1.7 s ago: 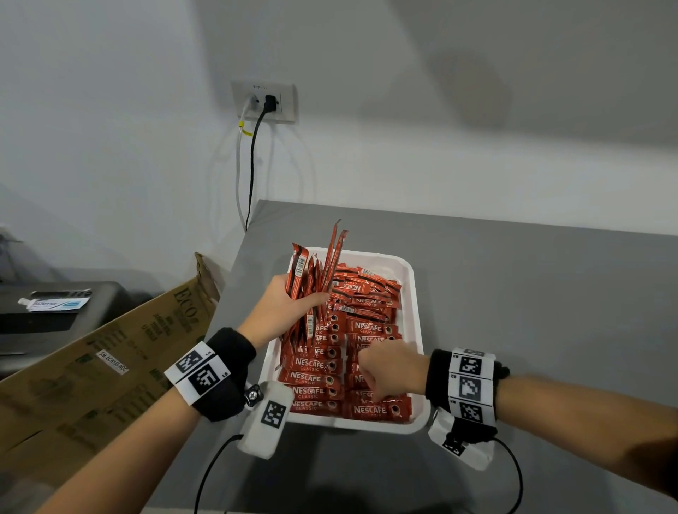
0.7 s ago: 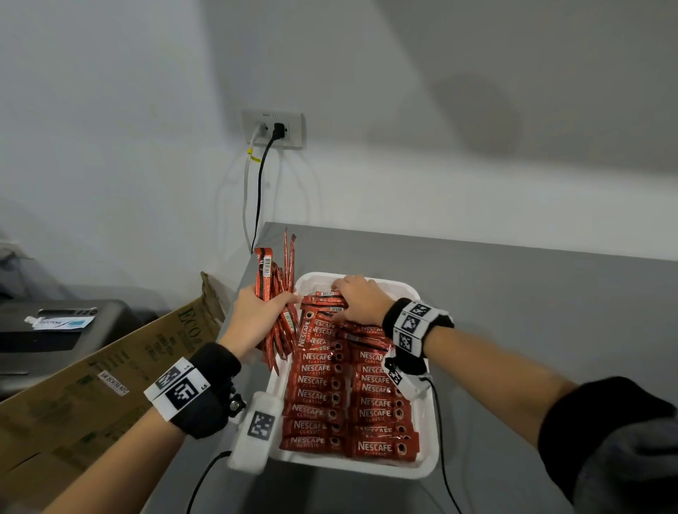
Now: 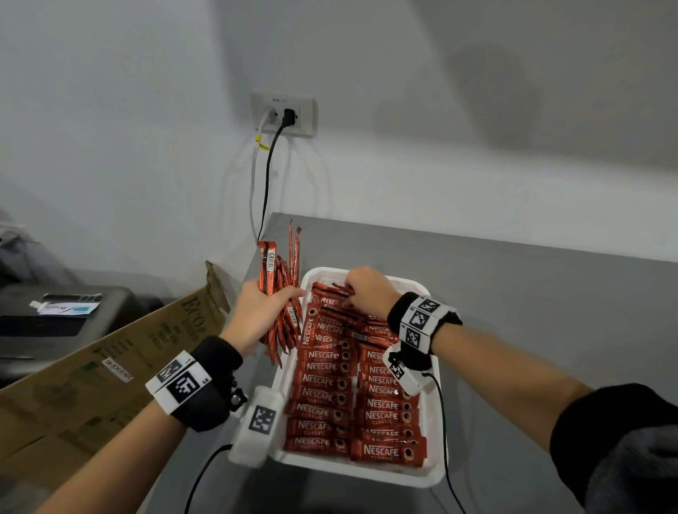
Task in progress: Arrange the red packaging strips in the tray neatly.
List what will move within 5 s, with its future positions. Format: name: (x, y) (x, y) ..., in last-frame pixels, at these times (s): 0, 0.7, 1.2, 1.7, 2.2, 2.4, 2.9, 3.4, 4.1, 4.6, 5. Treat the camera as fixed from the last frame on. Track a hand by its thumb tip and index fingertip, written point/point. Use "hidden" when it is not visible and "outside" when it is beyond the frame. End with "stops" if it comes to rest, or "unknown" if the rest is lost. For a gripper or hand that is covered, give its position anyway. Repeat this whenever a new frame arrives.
red Nescafe sachet: hidden hidden hidden (310, 307) (321, 405) (330, 403) stops
left hand: (300, 287)/(298, 287) (301, 286)/(297, 287) (299, 283)/(297, 283) (300, 282)/(297, 283) (312, 279)/(309, 275) (306, 279)/(302, 276) stops
right hand: (347, 295)/(355, 295) (333, 418)/(341, 401) (307, 326)/(318, 309) (302, 326)/(310, 296) (313, 383)/(323, 370) (339, 334)/(345, 327) (351, 311)/(352, 309) (332, 369)/(336, 362) (333, 340)/(331, 336) (333, 337)/(335, 333) (382, 293)/(378, 294)

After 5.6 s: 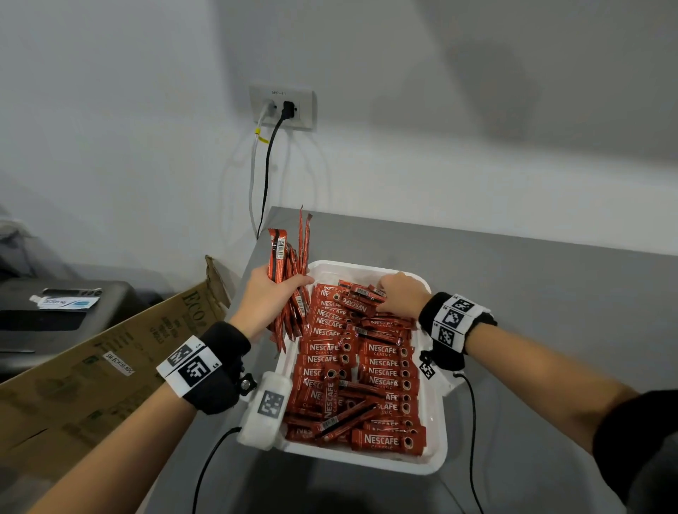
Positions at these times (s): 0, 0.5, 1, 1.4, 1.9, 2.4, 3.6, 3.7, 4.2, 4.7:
right hand: (372, 305)/(381, 297) (380, 299)/(386, 297) (371, 345)/(376, 332) (374, 339)/(384, 318) (392, 320)/(396, 317) (370, 387)/(369, 374) (380, 326)/(386, 321) (382, 310)/(387, 309) (377, 334)/(381, 333) (391, 310)/(394, 307)

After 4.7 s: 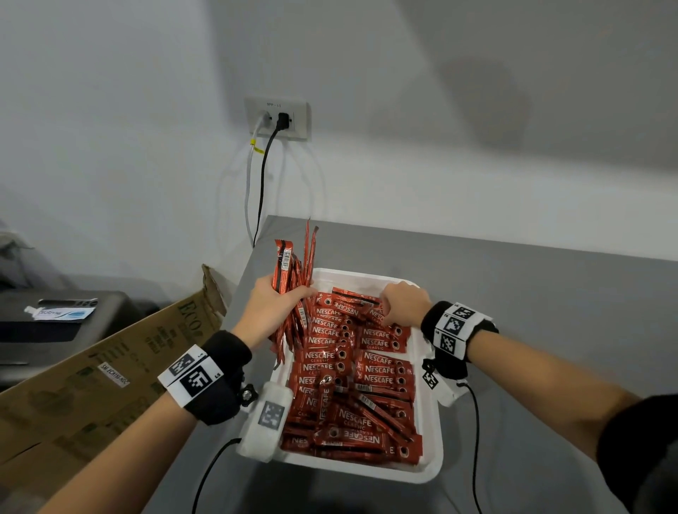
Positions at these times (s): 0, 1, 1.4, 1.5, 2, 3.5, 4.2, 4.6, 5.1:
bunch of red Nescafe sachets: (292, 294) (296, 293) (294, 293) (296, 292) (303, 286) (312, 299) (300, 301) (301, 302) (295, 297)
left hand: (315, 284)/(312, 281) (318, 284)/(314, 281) (318, 284)/(314, 281) (319, 284)/(316, 281) (325, 278)/(322, 274) (332, 300)/(324, 301) (321, 302)/(313, 303) (322, 301)/(315, 302) (315, 291)/(307, 294)
right hand: (387, 316)/(389, 314) (385, 350)/(387, 342) (383, 305)/(383, 307) (368, 301)/(370, 301) (344, 311)/(354, 302) (362, 262)/(355, 263) (362, 306)/(368, 297) (368, 306)/(368, 300) (375, 282)/(375, 277)

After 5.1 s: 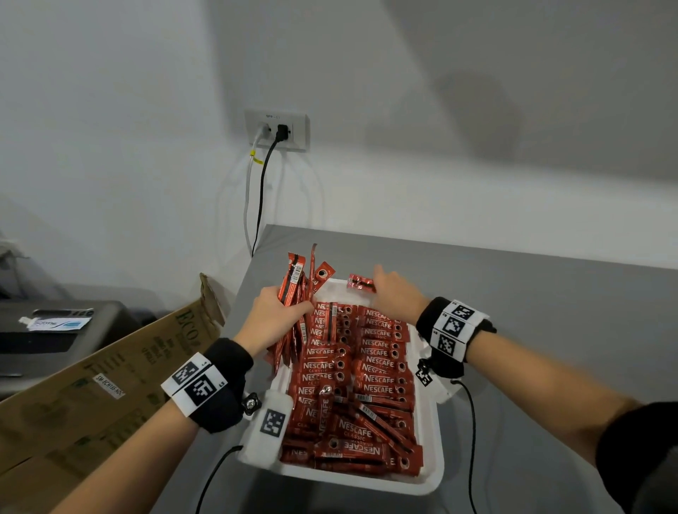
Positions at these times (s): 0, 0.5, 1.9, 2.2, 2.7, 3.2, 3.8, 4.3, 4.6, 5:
bunch of red Nescafe sachets: (295, 307) (287, 305) (280, 311) (282, 314) (282, 314) (289, 312) (316, 307) (325, 307) (326, 303) (318, 306)
red Nescafe sachet: (363, 284) hidden (332, 289) (324, 291) (321, 302) (341, 293) (363, 289) (377, 311) (378, 303) (385, 301)
left hand: (315, 301)/(307, 304) (307, 296)/(299, 301) (297, 305)/(290, 309) (299, 307)/(290, 312) (299, 307)/(292, 310) (308, 304)/(305, 307) (340, 301)/(337, 300) (343, 298)/(341, 300) (344, 292)/(340, 295) (336, 299)/(331, 302)
right hand: (373, 291)/(373, 287) (320, 321)/(337, 314) (338, 302)/(342, 297) (337, 295)/(338, 298) (326, 307)/(333, 305) (346, 304)/(348, 294) (366, 293)/(357, 292) (358, 299)/(362, 260) (348, 299)/(346, 290) (378, 297)/(376, 295)

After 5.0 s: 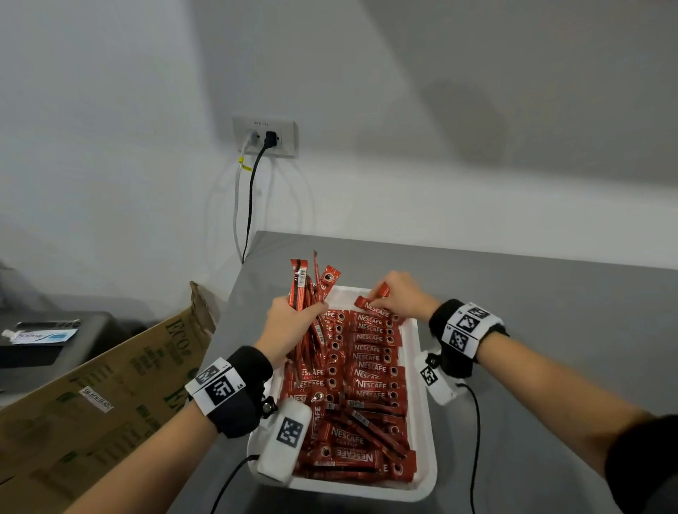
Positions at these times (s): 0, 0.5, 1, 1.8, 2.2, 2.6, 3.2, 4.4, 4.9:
bunch of red Nescafe sachets: (308, 312) (302, 310) (305, 311) (306, 315) (317, 319) (297, 316) (294, 319) (273, 313) (275, 313)
red Nescafe sachet: hidden hidden hidden (347, 288) (342, 295) (363, 302) (372, 318) hidden hidden
left hand: (326, 304)/(321, 308) (320, 303)/(314, 307) (322, 305)/(316, 310) (327, 306)/(326, 307) (340, 309)/(337, 301) (316, 304)/(316, 309) (313, 306)/(313, 308) (289, 297)/(289, 303) (288, 297)/(290, 301)
right hand: (369, 301)/(367, 299) (368, 302)/(364, 303) (370, 302)/(365, 303) (353, 278)/(347, 273) (340, 288)/(347, 263) (364, 301)/(362, 297) (374, 308)/(370, 311) (317, 316)/(316, 307) (319, 315)/(317, 312)

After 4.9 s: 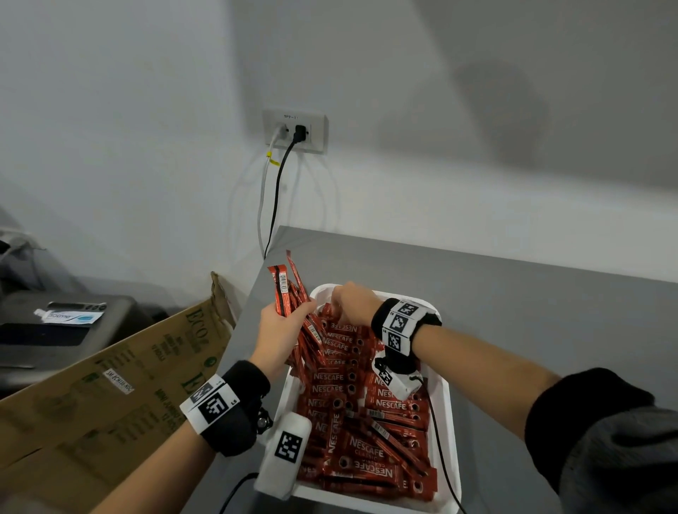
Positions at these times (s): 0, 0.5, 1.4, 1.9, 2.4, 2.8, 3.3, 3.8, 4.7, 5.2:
bunch of red Nescafe sachets: (298, 316) (298, 315) (301, 316) (302, 317) (303, 319) (327, 330) (326, 323) (325, 319) (310, 319) (314, 319)
red Nescafe sachet: hidden hidden hidden hidden hidden (371, 286) (381, 315) (365, 295) (394, 324) (397, 325)
left hand: (312, 300)/(314, 305) (315, 301)/(316, 302) (319, 303)/(319, 302) (321, 304)/(320, 302) (322, 306)/(323, 307) (348, 310)/(353, 320) (350, 308)/(349, 309) (346, 300)/(341, 306) (332, 302)/(325, 308) (338, 300)/(336, 305)
right hand: (340, 318)/(338, 314) (336, 324)/(341, 316) (338, 310)/(342, 307) (344, 316)/(349, 313) (347, 292)/(348, 298) (366, 278)/(384, 266) (376, 321)/(371, 321) (373, 296)/(375, 284) (393, 336)/(391, 333) (397, 325)/(392, 325)

